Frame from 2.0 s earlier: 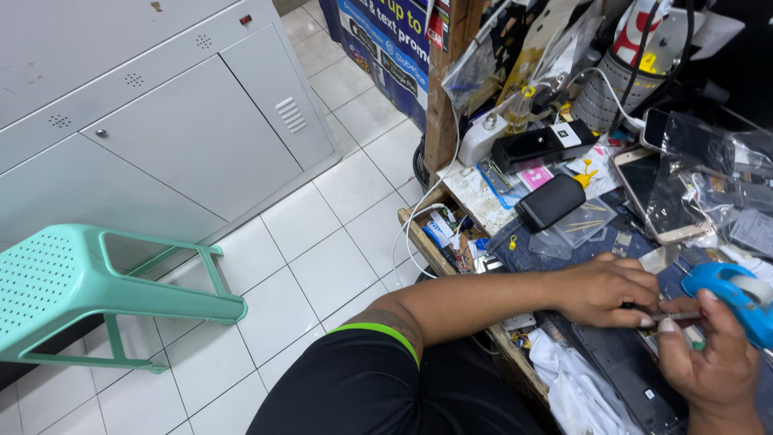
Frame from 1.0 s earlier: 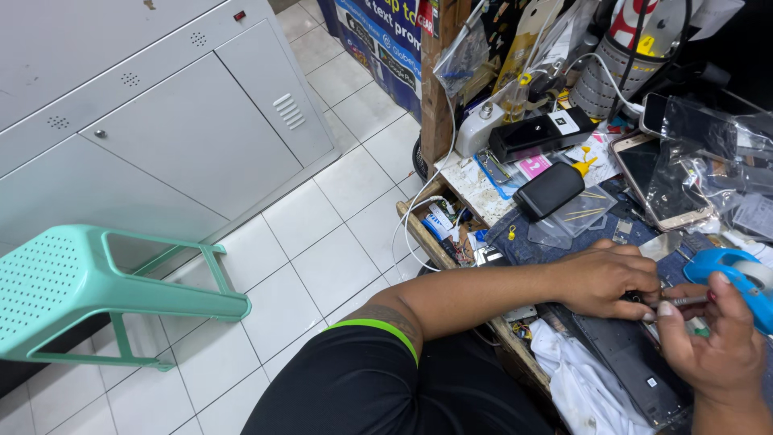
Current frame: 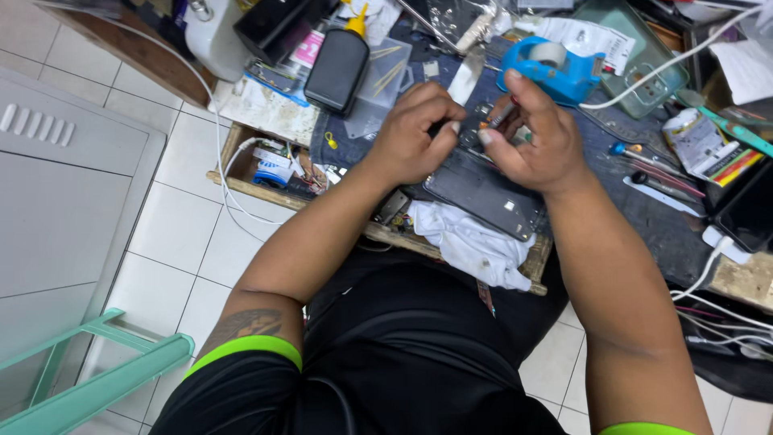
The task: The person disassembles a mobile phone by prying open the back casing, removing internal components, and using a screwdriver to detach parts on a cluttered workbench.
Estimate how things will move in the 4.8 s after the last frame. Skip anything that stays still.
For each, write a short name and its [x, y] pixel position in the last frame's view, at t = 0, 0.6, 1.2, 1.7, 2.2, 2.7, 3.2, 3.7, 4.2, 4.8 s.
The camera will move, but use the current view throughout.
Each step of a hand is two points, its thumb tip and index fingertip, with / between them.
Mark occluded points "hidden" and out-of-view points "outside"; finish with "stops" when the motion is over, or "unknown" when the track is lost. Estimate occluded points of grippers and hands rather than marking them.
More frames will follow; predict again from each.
silver precision screwdriver with red cap: [498, 118] [516, 104] [514, 124] [511, 132] [499, 137] [513, 142] [512, 141] [513, 140] [523, 131] [537, 119]
left hand: [453, 130]/[459, 121] [473, 157]/[473, 140] [429, 127]/[428, 120] [427, 124]/[433, 114] [478, 157]/[490, 135] [499, 173]/[501, 144] [494, 170]/[495, 150] [495, 166]/[496, 144] [485, 163]/[500, 137] [471, 118]/[488, 109]
right hand: [487, 132]/[513, 77] [501, 124]/[532, 58] [501, 132]/[514, 83] [493, 140]/[507, 91] [482, 138]/[493, 97] [498, 154]/[512, 107] [503, 152]/[516, 98] [497, 151]/[521, 98] [503, 141]/[533, 99] [510, 133]/[564, 78]

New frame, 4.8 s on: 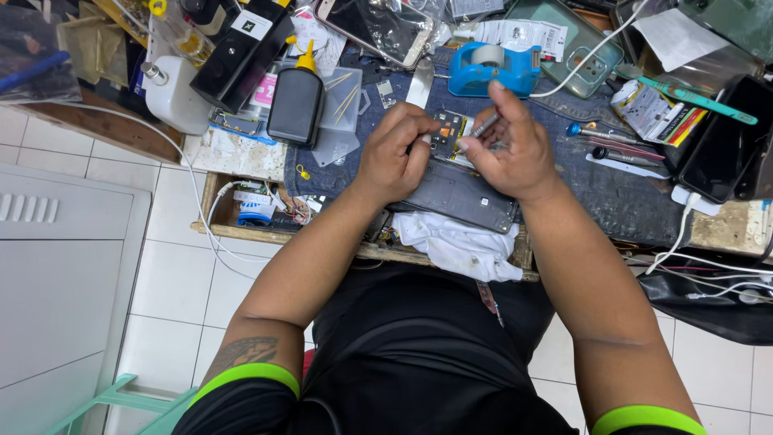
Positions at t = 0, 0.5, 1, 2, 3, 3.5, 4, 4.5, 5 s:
silver precision screwdriver with red cap: [483, 127] [497, 115] [523, 101] [534, 98] [553, 91] [538, 95] [537, 96] [531, 96] [529, 99]
left hand: [423, 138]/[434, 128] [441, 162]/[442, 154] [443, 158]/[442, 155] [391, 139]/[389, 132] [462, 142]/[476, 146] [463, 141]/[478, 149] [457, 148]/[477, 157] [447, 150]/[475, 156] [441, 142]/[474, 156]
right hand: [464, 144]/[495, 87] [480, 129]/[523, 74] [503, 109]/[556, 62] [513, 107]/[570, 58] [530, 94]/[592, 47] [518, 101]/[564, 43] [517, 101]/[558, 45] [513, 102]/[551, 47] [512, 102]/[550, 46]

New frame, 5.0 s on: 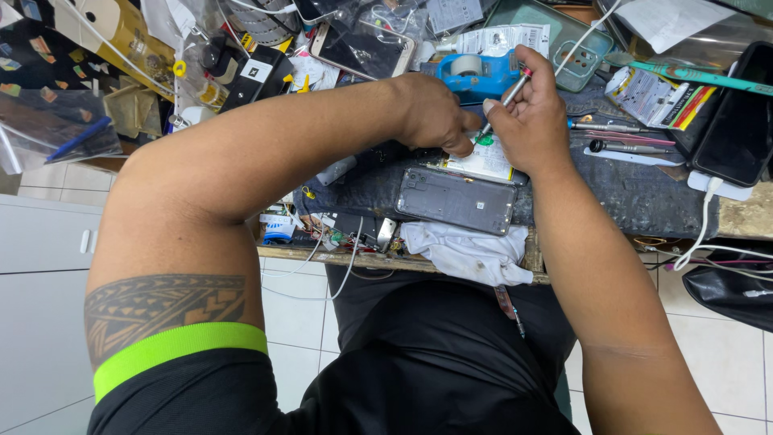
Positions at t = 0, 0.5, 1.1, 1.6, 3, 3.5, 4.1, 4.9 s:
silver precision screwdriver with red cap: [505, 101] [504, 102] [507, 106] [507, 110] [507, 111] [506, 120] [502, 124] [504, 127]
left hand: [423, 143]/[456, 157] [412, 135]/[416, 141] [402, 130]/[402, 129] [402, 127]/[408, 130] [443, 135]/[438, 129] [411, 160]/[416, 153] [436, 176]/[437, 173] [432, 180]/[441, 170]
right hand: [489, 105]/[518, 51] [489, 106]/[517, 53] [493, 107]/[526, 58] [494, 109]/[525, 61] [492, 113]/[520, 67] [492, 120]/[518, 76] [491, 124]/[517, 80] [490, 128]/[516, 83]

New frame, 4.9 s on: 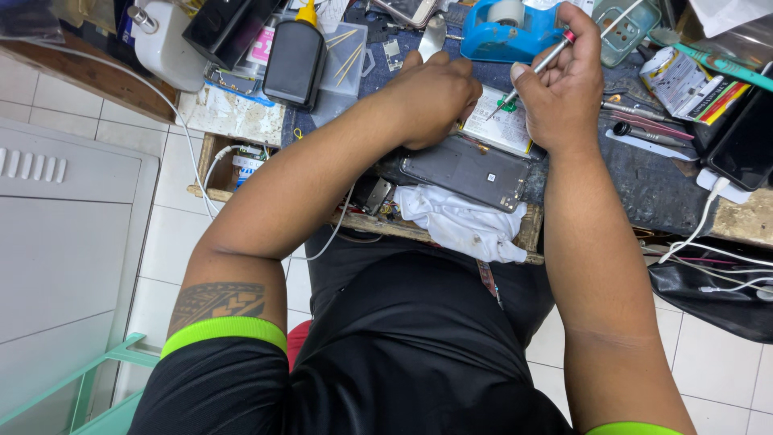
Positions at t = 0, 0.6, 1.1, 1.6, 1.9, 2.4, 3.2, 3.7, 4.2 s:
left hand: [449, 127]/[460, 117] [376, 126]/[374, 112] [387, 121]/[393, 112] [387, 124]/[381, 108] [385, 108]/[386, 108] [389, 107]/[389, 96] [444, 155]/[456, 144] [458, 160]/[461, 145] [368, 105]/[366, 97]
right hand: [518, 71]/[560, 17] [518, 78]/[554, 25] stops

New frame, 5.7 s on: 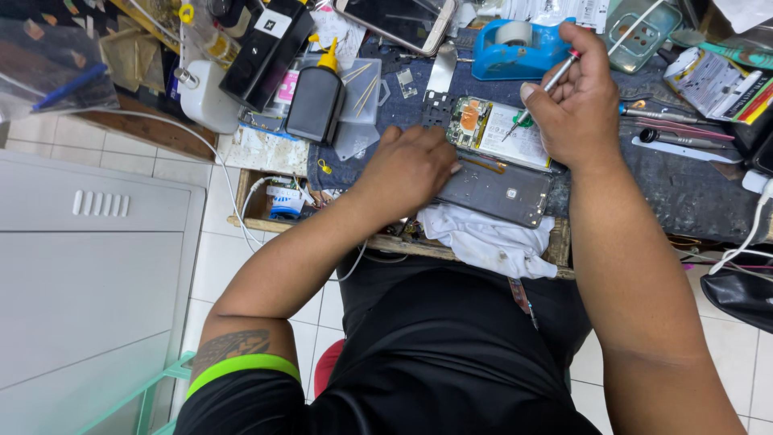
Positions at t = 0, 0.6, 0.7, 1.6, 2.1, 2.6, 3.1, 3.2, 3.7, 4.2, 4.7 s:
silver precision screwdriver with red cap: [543, 92] [545, 90] [547, 89] [550, 87] [542, 87] [539, 95] [543, 97] [541, 96] [543, 96] [615, 76] [573, 117]
dark grey phone back cover: [489, 188] [489, 188] [489, 188] [489, 188] [489, 188] [481, 184] [420, 130] [410, 116] [414, 104] [401, 110] [401, 110]
small black motherboard cover plate: [436, 111] [437, 112] [438, 111] [439, 118] [490, 178] [476, 181] [412, 129] [404, 117] [406, 107] [391, 109] [391, 109]
left hand: [454, 170]/[448, 161] [415, 139]/[466, 85] [416, 139]/[469, 82] [428, 141]/[469, 73] [478, 213]/[498, 125] [421, 213]/[430, 198] [383, 184]/[381, 179] [382, 169]/[378, 167] [408, 163]/[406, 166] [431, 188]/[421, 182] [434, 194]/[435, 180]
right hand: [528, 88]/[564, 36] [530, 87]/[568, 35] [531, 87]/[568, 35] [531, 88]/[565, 35] [527, 84]/[562, 33] [525, 90]/[559, 42] [527, 93]/[561, 46] [525, 93]/[560, 46] [529, 94]/[563, 45] [597, 77]/[630, 54] [582, 131]/[588, 113]

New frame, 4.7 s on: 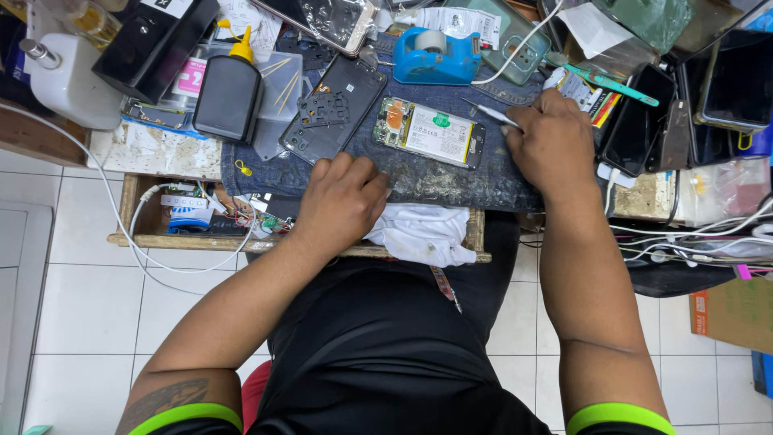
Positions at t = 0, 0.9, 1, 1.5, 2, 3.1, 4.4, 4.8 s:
silver precision screwdriver with red cap: [498, 116] [477, 93] stops
opened phone body with white battery: [429, 133] [428, 135] [428, 133] [420, 80] [413, 106] [437, 100] [436, 112] [429, 113]
left hand: [386, 195]/[386, 181] [373, 198]/[376, 192] [374, 196]/[375, 191] [437, 134]/[444, 86] [422, 144]/[445, 106] [449, 149]/[416, 83] [429, 125]/[428, 89] [426, 131]/[440, 97]
right hand: [507, 128]/[511, 112] [437, 176]/[442, 106] [437, 177]/[446, 99] [410, 138]/[446, 78] [429, 135]/[439, 103] [437, 130]/[436, 120] [440, 133]/[433, 125] [438, 137]/[438, 121]

